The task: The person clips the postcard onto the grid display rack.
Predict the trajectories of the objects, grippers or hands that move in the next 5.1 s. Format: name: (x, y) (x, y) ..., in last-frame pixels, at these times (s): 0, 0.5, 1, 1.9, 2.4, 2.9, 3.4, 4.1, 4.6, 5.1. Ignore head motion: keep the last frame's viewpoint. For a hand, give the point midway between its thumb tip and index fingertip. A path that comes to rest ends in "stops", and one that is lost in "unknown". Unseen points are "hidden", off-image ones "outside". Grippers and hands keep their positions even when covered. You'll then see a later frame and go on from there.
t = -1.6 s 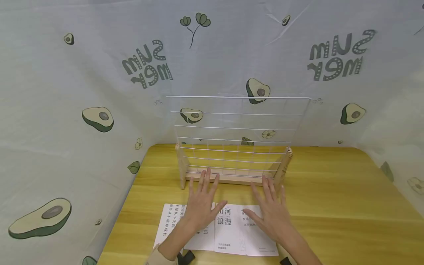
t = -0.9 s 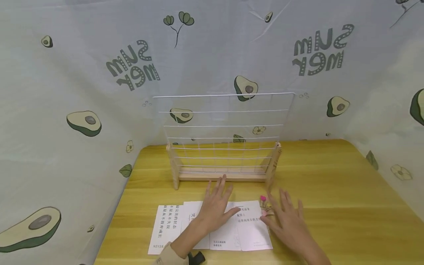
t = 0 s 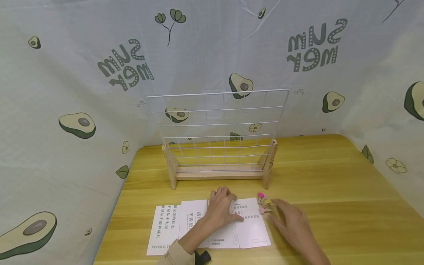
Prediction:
white postcard with three lines of small text: (251, 223) (251, 223) (249, 219) (243, 208) (234, 203) (213, 186) (197, 164) (183, 137) (186, 126) (190, 123)
wooden clip with light pink heart: (264, 210) (264, 210) (265, 207) (266, 203) (263, 201) (253, 197) (246, 196) (240, 196) (238, 185) (230, 143)
left hand: (249, 211) (248, 211) (244, 203) (238, 191) (229, 183) (208, 168) (190, 148) (173, 120) (175, 108) (178, 104)
right hand: (279, 210) (277, 216) (277, 213) (276, 205) (272, 203) (261, 198) (250, 198) (245, 199) (246, 188) (239, 146)

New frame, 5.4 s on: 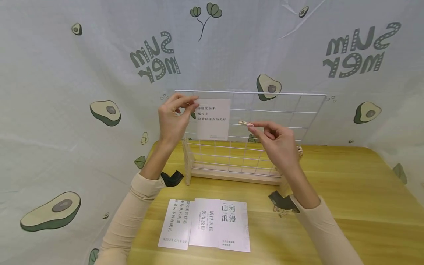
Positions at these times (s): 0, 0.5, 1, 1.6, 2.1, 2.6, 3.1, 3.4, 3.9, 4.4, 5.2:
wooden clip with light pink heart: (246, 124) (242, 108) (237, 107) stops
left hand: (206, 100) (206, 98) (206, 98) (206, 97) (205, 97) (210, 134) (229, 187) (234, 209) (234, 213) (235, 213) (236, 205)
right hand: (258, 128) (253, 112) (248, 109) (246, 110) (248, 109) (270, 138) (289, 183) (291, 199) (289, 207) (289, 210) (290, 206)

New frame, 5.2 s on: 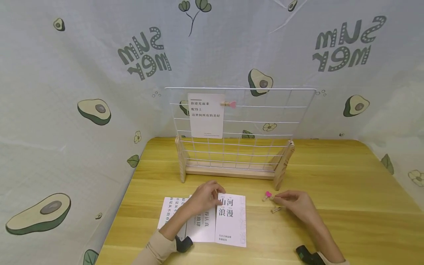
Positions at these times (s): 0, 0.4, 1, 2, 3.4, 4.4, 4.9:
white postcard with four large characters 山河浪漫: (231, 220) (234, 217) (248, 197) (260, 135) (264, 115) stops
wooden clip with light pink heart: (274, 198) (274, 196) (273, 194) (270, 186) (289, 122) (289, 117) (292, 106)
left hand: (232, 200) (234, 198) (248, 178) (258, 117) (266, 95) (262, 93) (263, 93)
right hand: (284, 199) (287, 198) (288, 194) (284, 188) (305, 124) (306, 117) (309, 107)

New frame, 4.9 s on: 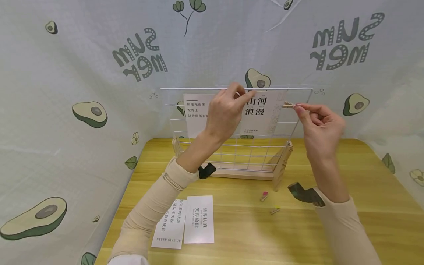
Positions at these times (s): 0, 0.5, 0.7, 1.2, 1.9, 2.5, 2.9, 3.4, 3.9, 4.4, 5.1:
white postcard with two centered lines 活得认真: (199, 219) (199, 219) (199, 219) (199, 219) (199, 219) (199, 219) (199, 219) (199, 217) (200, 216) (200, 210) (203, 190)
left hand: (259, 93) (258, 90) (259, 89) (256, 97) (214, 156) (206, 196) (203, 203) (202, 206) (202, 201) (199, 191) (194, 181)
right hand: (306, 107) (301, 107) (301, 106) (302, 105) (304, 138) (284, 190) (273, 194) (272, 197) (274, 200) stops

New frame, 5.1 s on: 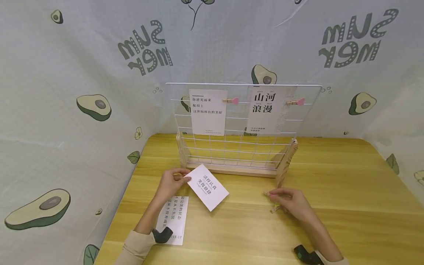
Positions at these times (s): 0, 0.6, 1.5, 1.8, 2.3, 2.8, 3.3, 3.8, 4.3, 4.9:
white postcard with two centered lines 活得认真: (207, 187) (206, 176) (205, 154) (207, 154) (206, 155) (207, 152) (206, 151) (206, 149) stops
wooden clip with bright pink heart: (270, 194) (271, 193) (271, 194) (264, 189) (240, 164) (233, 152) (229, 149) stops
left hand: (197, 177) (192, 172) (193, 161) (194, 160) (194, 161) (194, 159) (194, 158) (198, 156) (200, 159) (205, 163)
right hand: (279, 197) (283, 195) (281, 195) (274, 192) (251, 167) (243, 155) (239, 152) stops

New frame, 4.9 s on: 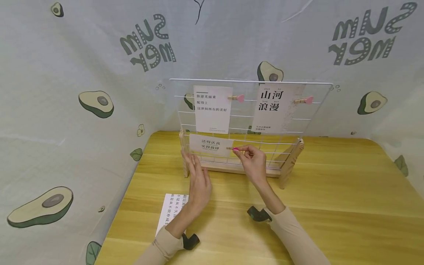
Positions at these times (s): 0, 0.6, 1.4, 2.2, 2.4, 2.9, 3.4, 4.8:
white postcard with NEVER GIVE UP text: (170, 211) (170, 211) (170, 211) (170, 211) (170, 211) (170, 211) (170, 211) (205, 202)
left hand: (208, 162) (217, 160) (216, 157) (194, 155) (194, 156) (192, 165) (181, 201) (191, 188)
right hand: (242, 151) (241, 151) (241, 151) (242, 151) (242, 150) (255, 156) (279, 188) (286, 205)

